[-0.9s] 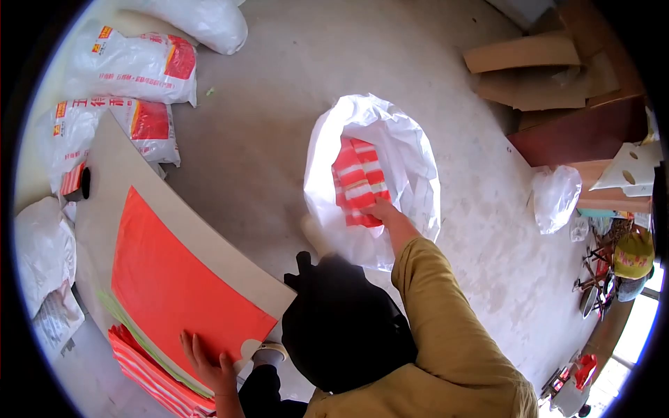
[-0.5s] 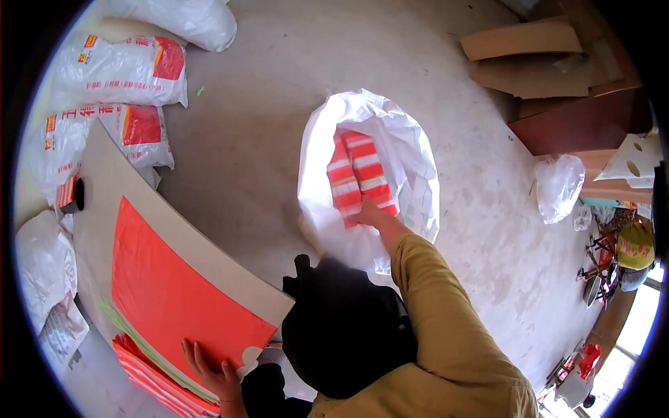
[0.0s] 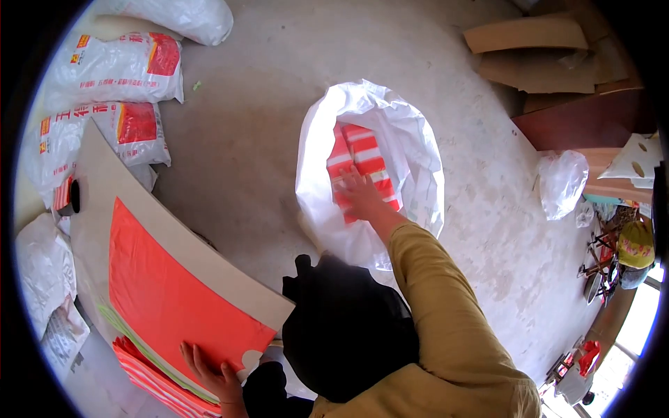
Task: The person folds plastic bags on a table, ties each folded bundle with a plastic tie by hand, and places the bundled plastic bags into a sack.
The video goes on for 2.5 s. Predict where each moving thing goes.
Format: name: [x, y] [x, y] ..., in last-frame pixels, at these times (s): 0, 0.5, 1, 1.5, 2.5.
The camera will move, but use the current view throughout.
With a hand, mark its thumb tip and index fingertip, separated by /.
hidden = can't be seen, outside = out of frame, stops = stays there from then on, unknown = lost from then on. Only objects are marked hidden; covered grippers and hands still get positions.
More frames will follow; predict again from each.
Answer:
folded red-and-white striped bag bundle: [372, 169] [358, 168] stops
left hand: [220, 360]/[193, 344] [223, 362]/[193, 345] [227, 356]/[198, 344] [227, 355]/[201, 342] [320, 375]/[316, 367]
right hand: [347, 209]/[337, 185] [347, 217]/[335, 186] [348, 205]/[343, 199] [317, 245]/[309, 234] [320, 376]/[303, 367]

